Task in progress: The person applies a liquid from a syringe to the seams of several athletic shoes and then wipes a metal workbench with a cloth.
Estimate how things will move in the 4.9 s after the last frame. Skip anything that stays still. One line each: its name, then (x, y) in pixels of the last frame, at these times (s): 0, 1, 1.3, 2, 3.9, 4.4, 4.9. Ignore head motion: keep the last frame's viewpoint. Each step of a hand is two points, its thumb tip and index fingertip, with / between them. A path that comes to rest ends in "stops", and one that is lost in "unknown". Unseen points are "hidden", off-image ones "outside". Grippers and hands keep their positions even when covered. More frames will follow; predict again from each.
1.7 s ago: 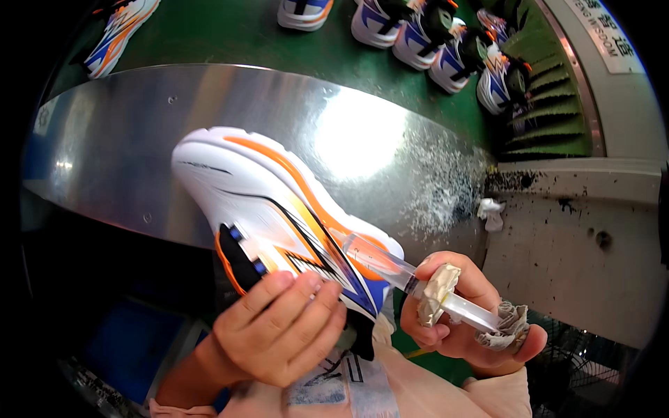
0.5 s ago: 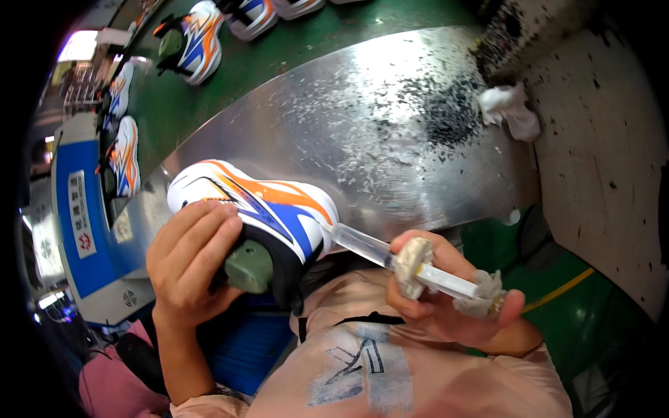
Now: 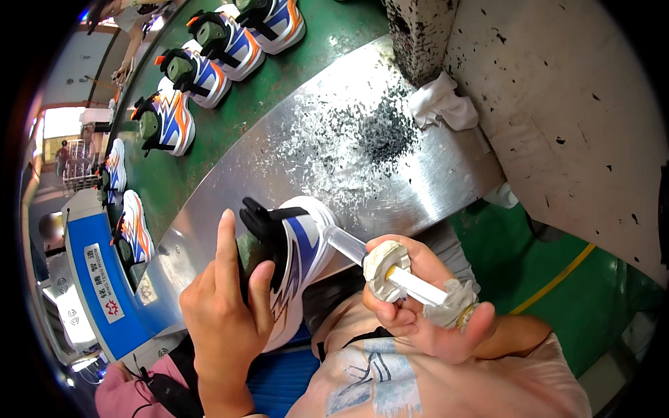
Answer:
clear syringe with taped grips: (387, 272) (359, 206) (200, 266) (255, 340) (358, 176) (382, 184) (381, 183)
white, orange and blue sneaker: (284, 261) (285, 262) (249, 296) (286, 299) (151, 200) (156, 149) (156, 150)
left hand: (262, 263)/(225, 214) (281, 295)/(266, 259) (233, 327)/(227, 329) (266, 337)/(253, 339) (138, 223)/(137, 199) (150, 156)/(132, 151) (137, 240)/(133, 246)
right hand: (518, 303)/(359, 245) (452, 158)/(331, 198) (142, 181)/(201, 257) outside/(278, 307) (361, 290)/(363, 155) (380, 259)/(370, 174) (375, 264)/(372, 176)

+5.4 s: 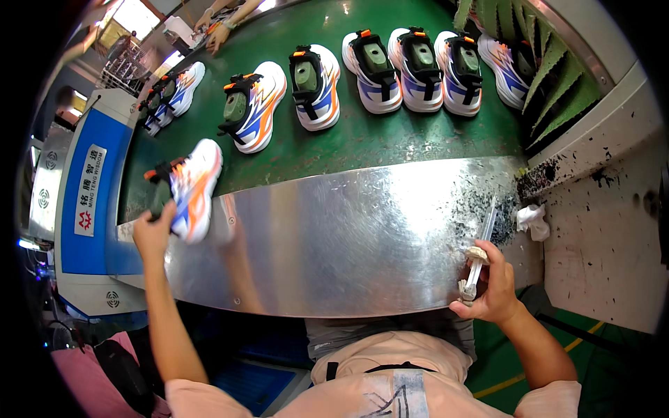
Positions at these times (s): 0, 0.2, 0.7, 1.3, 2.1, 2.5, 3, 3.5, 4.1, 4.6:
clear syringe with taped grips: (479, 251) (475, 253) (485, 290) (482, 250) (480, 250) (482, 248) (481, 249) (481, 253) (482, 279) (482, 279)
white, orange and blue sneaker: (188, 190) (225, 234) (290, 268) (316, 283) (306, 303) (308, 297) (312, 287) (314, 284) (312, 279) (317, 289)
left hand: (174, 204)/(163, 215) (223, 273)/(203, 275) (266, 280)/(273, 242) (310, 317)/(317, 287) (320, 345)/(310, 329) (314, 338)/(313, 321) (305, 327)/(316, 298) (305, 322)/(323, 286) (313, 312)/(317, 283) (308, 331)/(312, 325)
right hand: (447, 307)/(476, 243) (446, 306)/(476, 242) (474, 352)/(481, 265) (445, 304)/(483, 234) (444, 303)/(482, 233) (444, 299)/(485, 230) (443, 299)/(485, 230) (452, 300)/(486, 229) (466, 335)/(487, 254) (456, 334)/(484, 258)

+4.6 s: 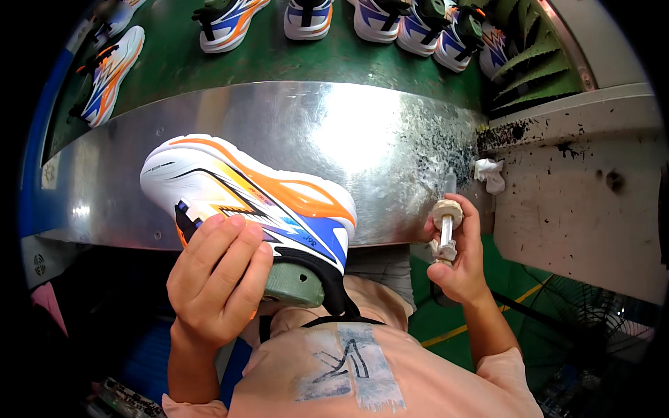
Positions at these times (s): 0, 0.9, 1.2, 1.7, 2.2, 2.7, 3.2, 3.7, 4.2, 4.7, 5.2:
clear syringe with taped grips: (447, 213) (159, 136) (146, 142) (177, 158) (305, 242) (396, 286) (432, 257) (433, 241) (452, 241) (440, 272) (434, 199)
white, orange and blue sneaker: (253, 214) (246, 221) (250, 220) (243, 222) (238, 233) (247, 237) (269, 226) (300, 194) (351, 210) (366, 217) (337, 214)
left hand: (252, 260)/(258, 251) (296, 307)/(298, 293) (297, 313)/(296, 296) (287, 308)/(290, 297) (279, 305)/(283, 300) (270, 292)/(274, 286) (259, 271)/(266, 256) (264, 230)/(293, 170) (332, 224)/(327, 145) (375, 184)/(326, 157) (347, 240)/(373, 189)
right hand: (423, 269)/(444, 195) outside/(160, 124) (127, 7)/(143, 138) unknown

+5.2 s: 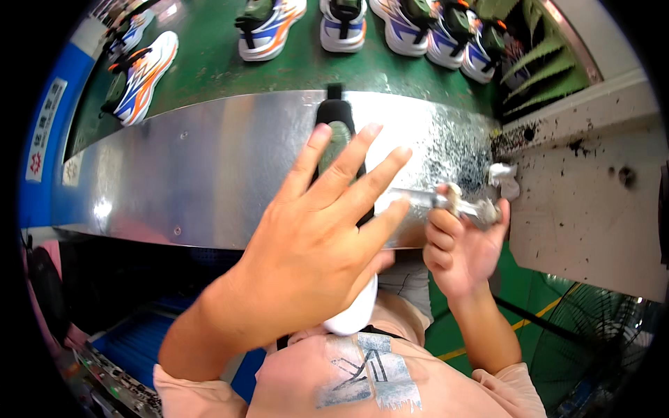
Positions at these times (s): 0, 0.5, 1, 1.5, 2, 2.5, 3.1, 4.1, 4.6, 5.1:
clear syringe with taped grips: (447, 203) (269, 198) (379, 247) (481, 267) (484, 266) (456, 256) (462, 202) (445, 199) (450, 191) (459, 206)
white, orange and blue sneaker: (347, 214) (269, 249) (288, 256) (289, 252) (312, 220) (327, 179) (226, 30) stops
white, orange and blue sneaker: (141, 78) (141, 78) (141, 78) (141, 78) (141, 78) (141, 78) (141, 78) (152, 73) (151, 86) (179, 154)
left hand: (357, 241)/(381, 190) (276, 295)/(279, 292) (278, 307)/(282, 298) (261, 293)/(256, 283) (281, 269)/(255, 230) (270, 199)/(279, 137) (182, 47)/(193, 29) (140, 100)/(125, 100) (145, 98)/(130, 105) (223, 199)/(195, 121)
right hand: (507, 199)/(440, 188) (325, 29)/(281, 202) (606, 219)/(366, 231) (586, 266)/(452, 254) (575, 298)/(454, 250) (511, 319)/(429, 235) (420, 262)/(460, 186) (410, 239)/(444, 179) (431, 218)/(451, 171) (437, 230)/(460, 178)

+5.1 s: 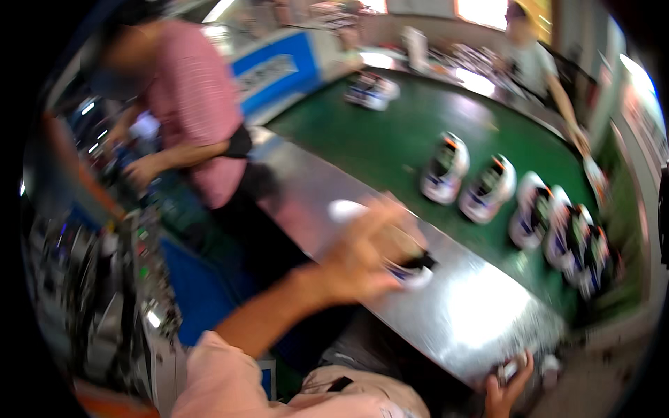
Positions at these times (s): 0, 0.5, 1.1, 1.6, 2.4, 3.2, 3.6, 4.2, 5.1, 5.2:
clear syringe with taped grips: (509, 369) (524, 383) (510, 371) (516, 365) (407, 250) (446, 303) (453, 355) (480, 388) (487, 383) (487, 383)
white, orange and blue sneaker: (385, 243) (404, 279) (414, 304) (401, 320) (399, 316) (397, 316) (394, 320) (400, 324) (421, 313) (422, 313)
left hand: (389, 286)/(411, 237) (393, 294)/(421, 274) (397, 319)/(432, 306) (399, 352)/(411, 347) (402, 370)/(409, 360) (395, 368)/(404, 360) (391, 361)/(400, 357) (396, 348)/(409, 343) (412, 320)/(455, 311) (412, 322)/(458, 313)
right hand: (486, 378)/(520, 351) (504, 408)/(521, 370) (476, 392)/(514, 360) (534, 398)/(516, 349) (457, 199)/(406, 240) (527, 297)/(439, 290) (522, 373)/(446, 349) (542, 407)/(467, 376) (526, 412)/(468, 369) (525, 412)/(469, 368)

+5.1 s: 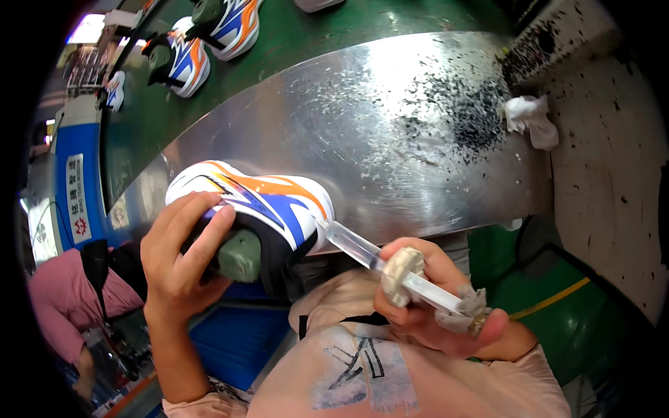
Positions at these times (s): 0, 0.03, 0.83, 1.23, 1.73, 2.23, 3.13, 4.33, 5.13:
clear syringe with taped grips: (399, 274) (399, 273) (417, 291) (422, 307) (183, 251) (220, 307) (447, 309) (407, 295) (429, 175)
white, orange and blue sneaker: (251, 217) (251, 217) (309, 234) (307, 240) (232, 277) (255, 276) (264, 270) (256, 203) (214, 196)
left hand: (229, 250)/(231, 207) (232, 251)/(238, 204) (302, 204)/(236, 140) (298, 204)/(243, 151) (240, 306)/(236, 309) (271, 321)/(254, 326) (253, 310)/(215, 304) (216, 235)/(196, 175) (171, 204)/(160, 191)
right hand: (530, 320)/(368, 244) (530, 318)/(369, 241) (504, 395)/(389, 240) (519, 348)/(406, 258) (139, 149)/(194, 245) (87, 369)/(260, 274) (603, 353)/(416, 273) outside/(396, 261) (385, 257)/(436, 119)

